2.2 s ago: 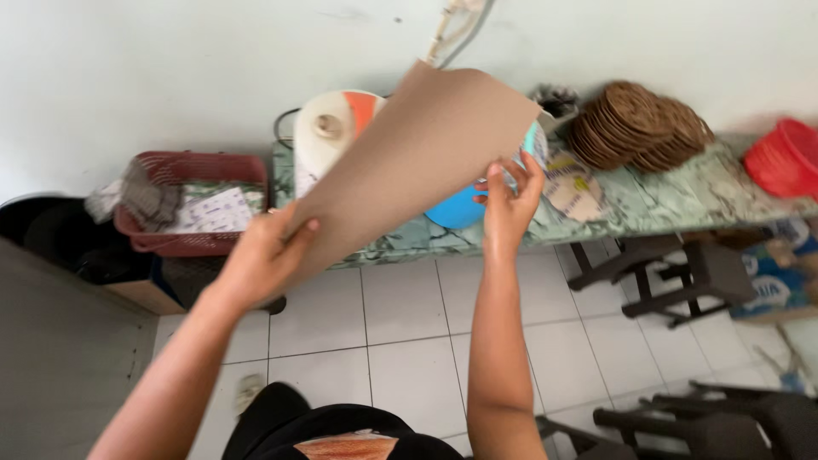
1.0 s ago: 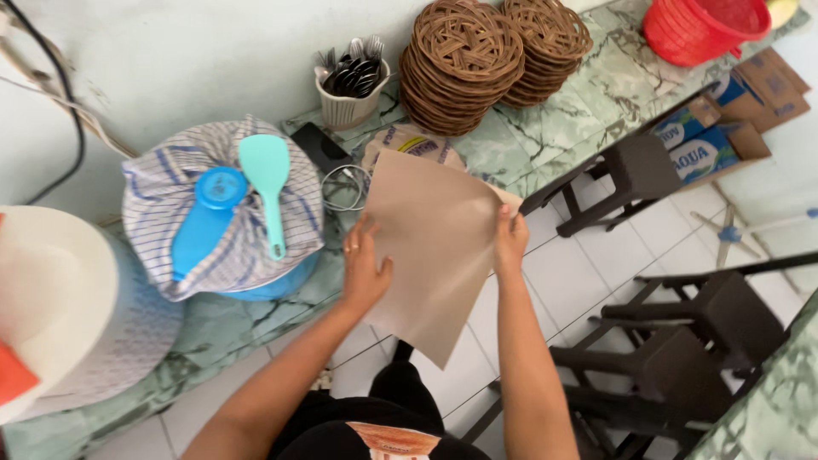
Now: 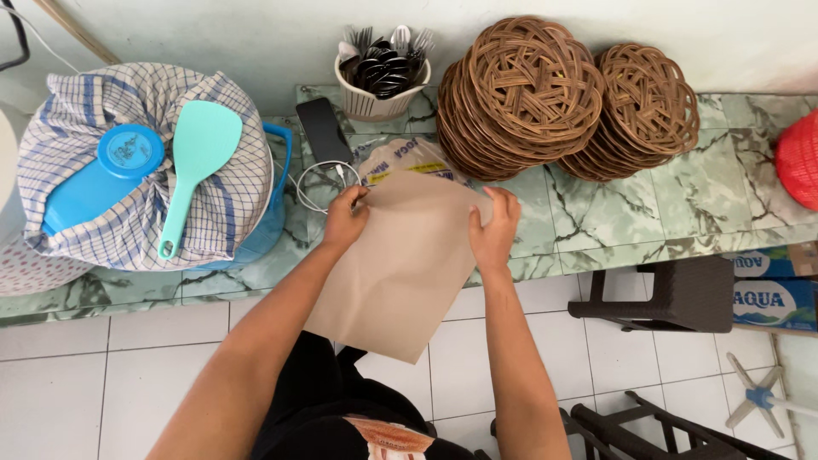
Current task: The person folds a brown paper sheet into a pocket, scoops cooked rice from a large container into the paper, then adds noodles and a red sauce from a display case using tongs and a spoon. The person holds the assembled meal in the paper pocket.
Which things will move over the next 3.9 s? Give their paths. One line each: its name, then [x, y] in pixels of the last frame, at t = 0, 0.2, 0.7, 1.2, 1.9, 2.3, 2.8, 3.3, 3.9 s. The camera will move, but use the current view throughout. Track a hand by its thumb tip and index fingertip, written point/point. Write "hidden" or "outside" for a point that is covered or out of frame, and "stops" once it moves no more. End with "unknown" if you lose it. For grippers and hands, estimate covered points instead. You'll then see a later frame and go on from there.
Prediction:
brown paper sheet: [399, 262] [392, 242] [395, 262] [400, 270] [395, 275] [394, 278] [403, 277] [393, 273] [394, 259]
left hand: [367, 204]/[368, 187] [347, 190]/[348, 173] [378, 237]/[393, 224] [377, 257]/[390, 251] [371, 256]/[391, 239] [380, 274]/[392, 256] [386, 276]/[406, 246] [390, 252]/[401, 243] [383, 253]/[407, 238]
right hand: [476, 209]/[491, 190] [474, 208]/[485, 193] [457, 217]/[469, 204] [471, 209]/[474, 199] [463, 213]/[463, 203] [475, 201]/[467, 200] [464, 210]/[459, 207] [441, 229]/[442, 213] [446, 215]/[447, 199]

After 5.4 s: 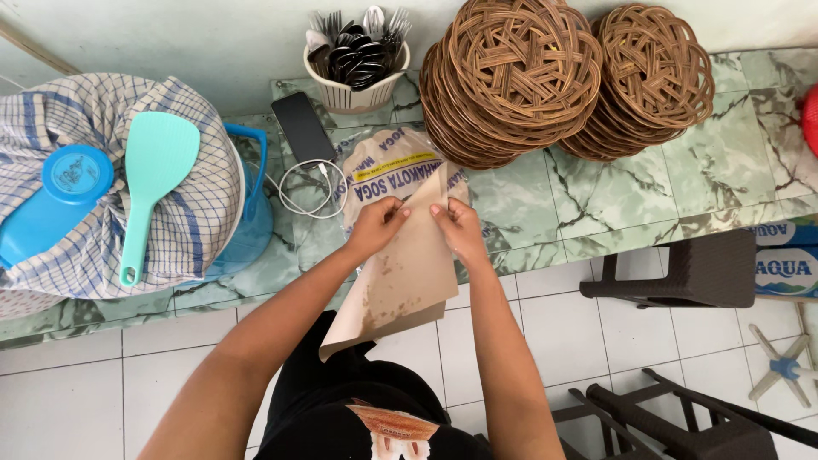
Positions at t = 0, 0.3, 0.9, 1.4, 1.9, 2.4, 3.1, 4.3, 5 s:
brown paper sheet: [403, 266] [403, 269] [398, 266] [390, 261] [393, 282] [399, 286] [416, 257] [459, 277] [383, 334]
left hand: [409, 211]/[405, 213] [413, 217]/[407, 212] [369, 249]/[357, 248] [340, 279]/[341, 255] [390, 240]/[377, 208] [383, 233]/[390, 207] [346, 205]/[371, 199] [370, 229]/[372, 207] [305, 257]/[338, 240]
right hand: [433, 208]/[429, 210] [440, 199]/[440, 200] [426, 164]/[428, 167] [412, 153]/[416, 153] [405, 217]/[402, 210] [402, 263]/[389, 248] [408, 254]/[414, 230] [407, 266]/[407, 228] [278, 379]/[290, 303]

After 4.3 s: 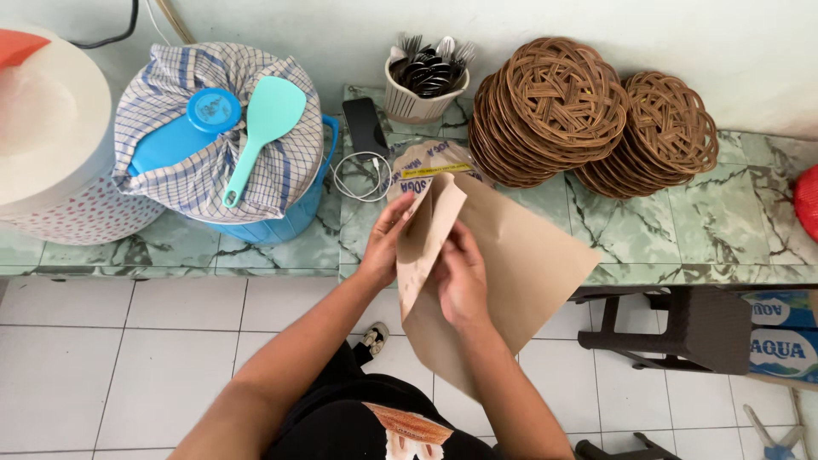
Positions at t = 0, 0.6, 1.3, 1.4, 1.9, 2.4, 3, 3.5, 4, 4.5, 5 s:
brown paper sheet: [486, 268] [412, 304] [398, 265] [371, 281] [431, 261] [351, 270] [436, 302] [431, 292] [442, 236] [470, 229] [449, 278]
left hand: [409, 217]/[413, 198] [347, 230]/[377, 223] [294, 266]/[342, 246] [301, 278]/[345, 273] [323, 214]/[359, 224] [336, 225]/[366, 221] [364, 207]/[387, 212] [386, 207]/[401, 206] [384, 229]/[416, 216] [393, 228]/[418, 227] [391, 241]/[414, 241]
right hand: [445, 244]/[447, 214] [325, 310]/[346, 246] [393, 332]/[372, 310] [408, 371]/[374, 349] [422, 345]/[410, 309] [529, 354]/[462, 268] [500, 307]/[519, 281] [577, 297]/[607, 267] [396, 344]/[420, 319] [402, 319]/[394, 290] [380, 348]/[365, 322]

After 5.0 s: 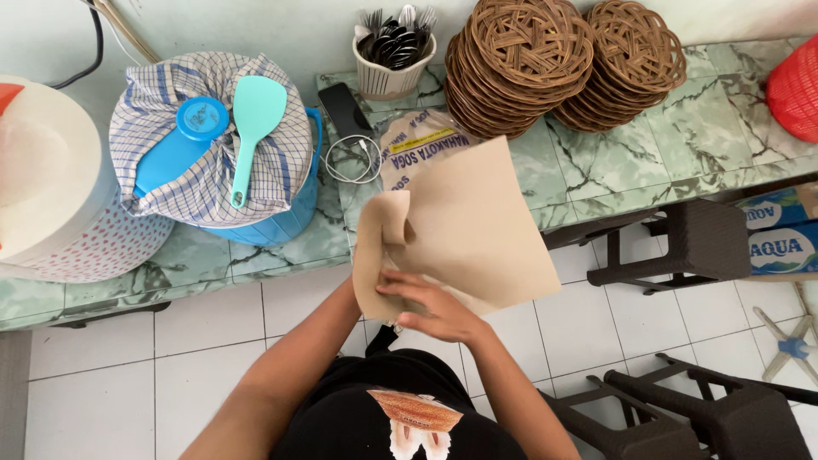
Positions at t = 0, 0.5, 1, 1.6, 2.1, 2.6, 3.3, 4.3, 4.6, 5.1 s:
brown paper sheet: [450, 236] [454, 259] [459, 255] [484, 246] [492, 237] [474, 219] [443, 233] [419, 192] [419, 195] [419, 207]
left hand: [387, 214]/[409, 210] [425, 185]/[441, 196] [445, 173]/[459, 181] [448, 187]/[455, 191] [456, 133]/[446, 119] [441, 149]/[454, 137] [419, 172]/[430, 173] [390, 138]/[425, 131] [391, 143]/[421, 136] [410, 154]/[426, 148]
right hand: [399, 313]/[379, 292] [457, 235]/[481, 178] [470, 209]/[481, 157] [476, 178]/[479, 156] [486, 153]/[496, 151] [482, 148]/[495, 136] [447, 190]/[455, 156] [466, 131]/[485, 89] [466, 139]/[475, 100] [470, 170]/[487, 149]

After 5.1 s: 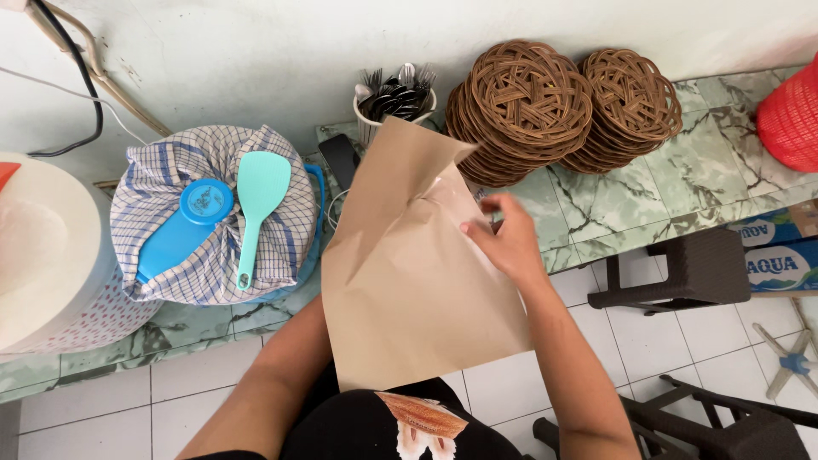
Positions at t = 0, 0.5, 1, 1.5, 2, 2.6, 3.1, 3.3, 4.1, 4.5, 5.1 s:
brown paper sheet: [415, 266] [418, 278] [416, 279] [417, 279] [427, 291] [424, 260] [423, 238] [410, 229] [413, 245] [350, 261] [254, 409]
left hand: [405, 211]/[421, 202] [405, 190]/[409, 184] [408, 199]/[411, 193] [405, 216]/[417, 205] [396, 205]/[413, 218] [367, 199]/[414, 199] [379, 191]/[416, 185] [398, 203]/[426, 192] [327, 218]/[339, 193] [325, 249]/[307, 227] [192, 436]/[175, 407]
right hand: [467, 229]/[483, 205] [466, 239]/[462, 217] [456, 229]/[447, 225] [446, 239]/[440, 228] [446, 233]/[455, 216] [446, 218]/[464, 199] [450, 190]/[470, 139] [450, 187]/[441, 149] [365, 237]/[352, 210] [309, 279]/[298, 271] [231, 458]/outside

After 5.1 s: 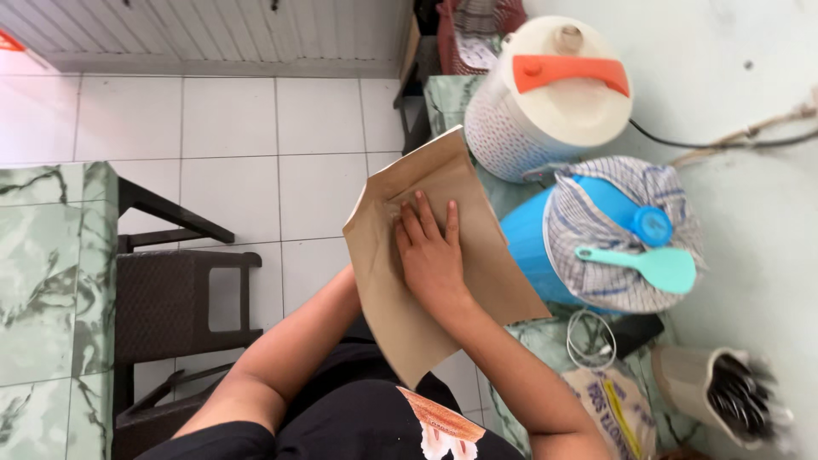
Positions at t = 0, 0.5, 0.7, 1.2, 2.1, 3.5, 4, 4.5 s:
brown paper sheet: [428, 256] [430, 226] [417, 208] [415, 225] [424, 246] [449, 208] [458, 218] [463, 242]
blue lid wrapped in checked cloth: [626, 233] [626, 233] [626, 233] [626, 233] [645, 225] [573, 407] [582, 402] [582, 402]
mint green rice paddle: [643, 264] [643, 264] [643, 264] [646, 292] [684, 210] [602, 424] [667, 376] [639, 243]
left hand: [410, 207]/[428, 194] [396, 177]/[410, 164] [398, 169]/[410, 160] [394, 194]/[403, 185] [404, 209]/[415, 200] [446, 175]/[460, 174] [445, 181]/[459, 179] [472, 188]/[489, 188]
right hand: [407, 242]/[401, 216] [400, 207]/[401, 177] [504, 198]/[512, 178] [611, 286]/[632, 285] [639, 220]/[683, 211] [562, 398]/[590, 429] [648, 369]/[672, 384] [632, 252]/[646, 255]

